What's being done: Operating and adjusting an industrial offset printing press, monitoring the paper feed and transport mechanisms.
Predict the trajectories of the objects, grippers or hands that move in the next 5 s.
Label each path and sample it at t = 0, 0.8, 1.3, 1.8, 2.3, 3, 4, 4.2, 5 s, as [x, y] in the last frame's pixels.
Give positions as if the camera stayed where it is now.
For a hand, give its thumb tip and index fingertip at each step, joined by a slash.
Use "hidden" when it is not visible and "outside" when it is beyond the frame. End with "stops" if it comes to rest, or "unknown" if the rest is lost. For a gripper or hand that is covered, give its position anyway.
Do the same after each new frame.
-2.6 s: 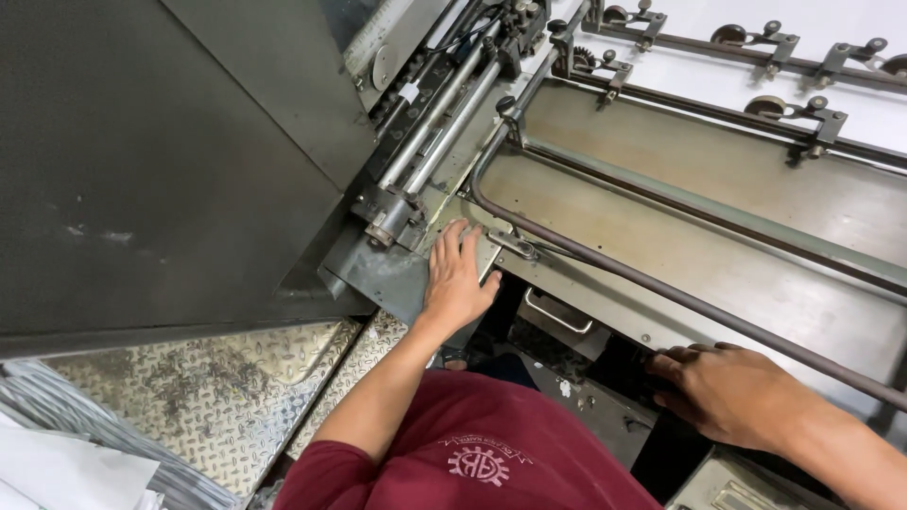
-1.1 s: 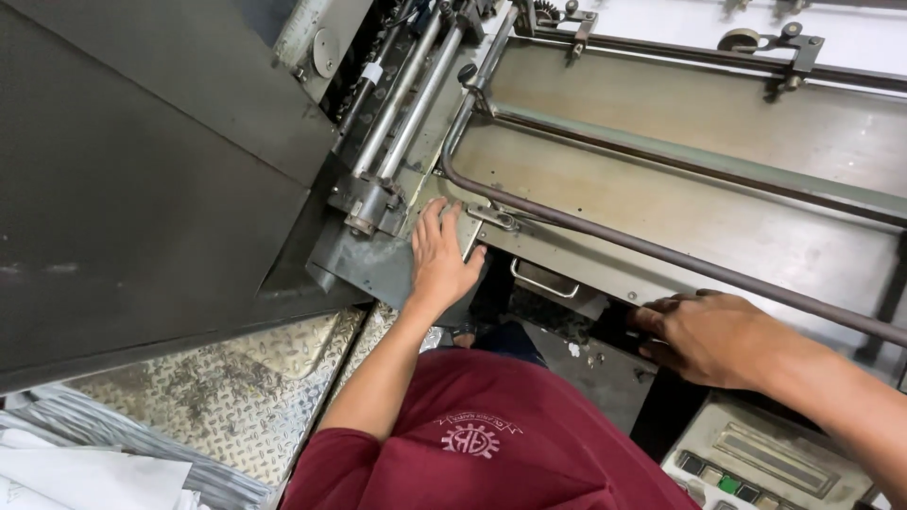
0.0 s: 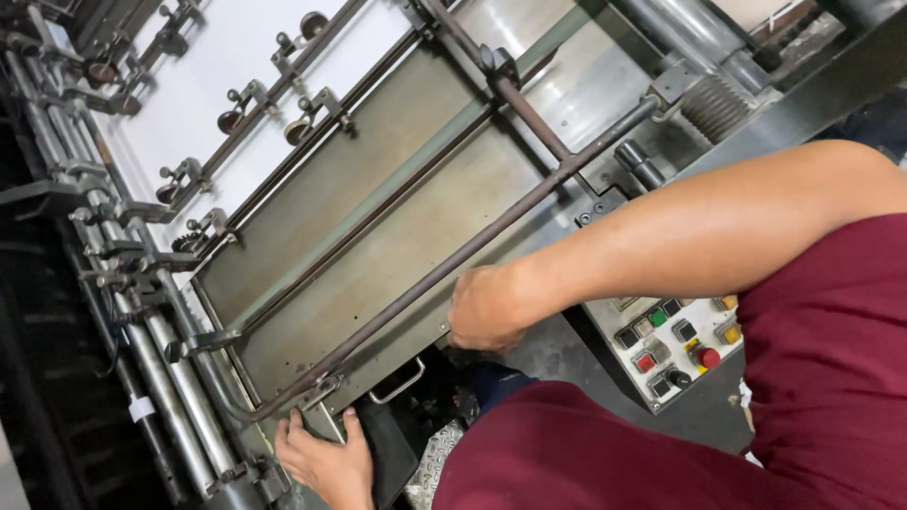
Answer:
right hand: [497, 339]/[495, 318] [489, 345]/[486, 327] [507, 340]/[472, 331] [530, 326]/[473, 313] [500, 350]/[468, 329] [506, 345]/[466, 322] [496, 352]/[460, 332] [499, 340]/[457, 330] [493, 341]/[477, 326]

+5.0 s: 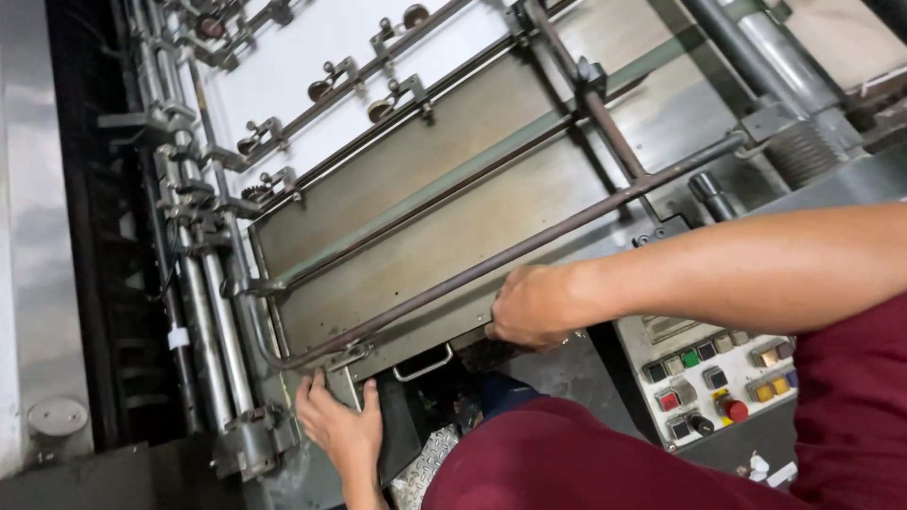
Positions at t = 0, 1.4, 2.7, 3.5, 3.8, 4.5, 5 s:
right hand: [533, 343]/[518, 327] [550, 349]/[494, 328] [541, 349]/[512, 317] [550, 344]/[527, 312] [526, 359]/[503, 332] stops

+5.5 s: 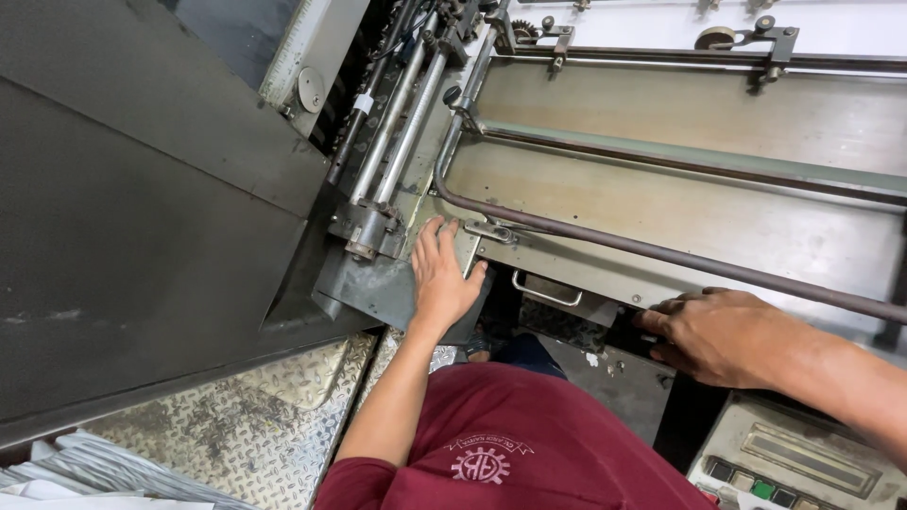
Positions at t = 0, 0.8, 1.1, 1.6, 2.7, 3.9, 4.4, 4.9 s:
right hand: [661, 354]/[644, 318] [664, 358]/[643, 315] [671, 359]/[644, 312] [688, 358]/[651, 310] [665, 334]/[671, 322] [680, 351]/[653, 309] [684, 357]/[646, 301] [682, 355]/[642, 302]

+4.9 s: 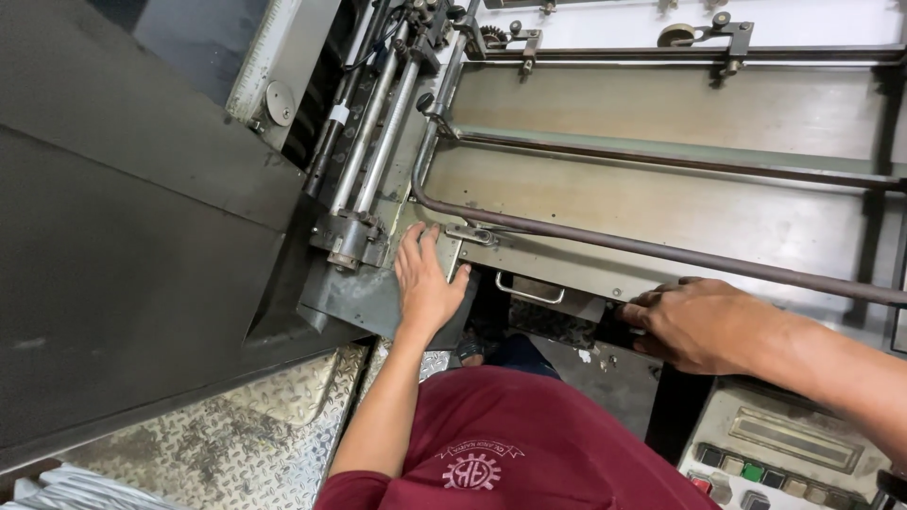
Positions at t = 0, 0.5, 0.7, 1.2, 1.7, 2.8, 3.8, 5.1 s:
right hand: [666, 358]/[625, 308] [649, 351]/[628, 308] [644, 350]/[627, 308] [668, 348]/[629, 306] [673, 352]/[632, 301] stops

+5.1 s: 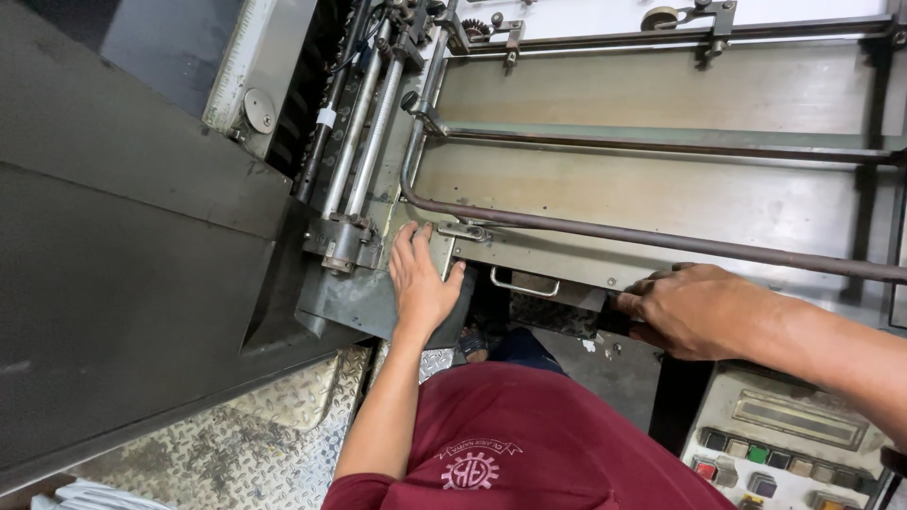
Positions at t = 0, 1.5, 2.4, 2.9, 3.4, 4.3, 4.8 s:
right hand: [669, 341]/[625, 294] [654, 347]/[659, 326] [651, 350]/[658, 329] [647, 343]/[646, 322] [631, 326]/[653, 320] [663, 339]/[633, 309] [661, 343]/[622, 302]

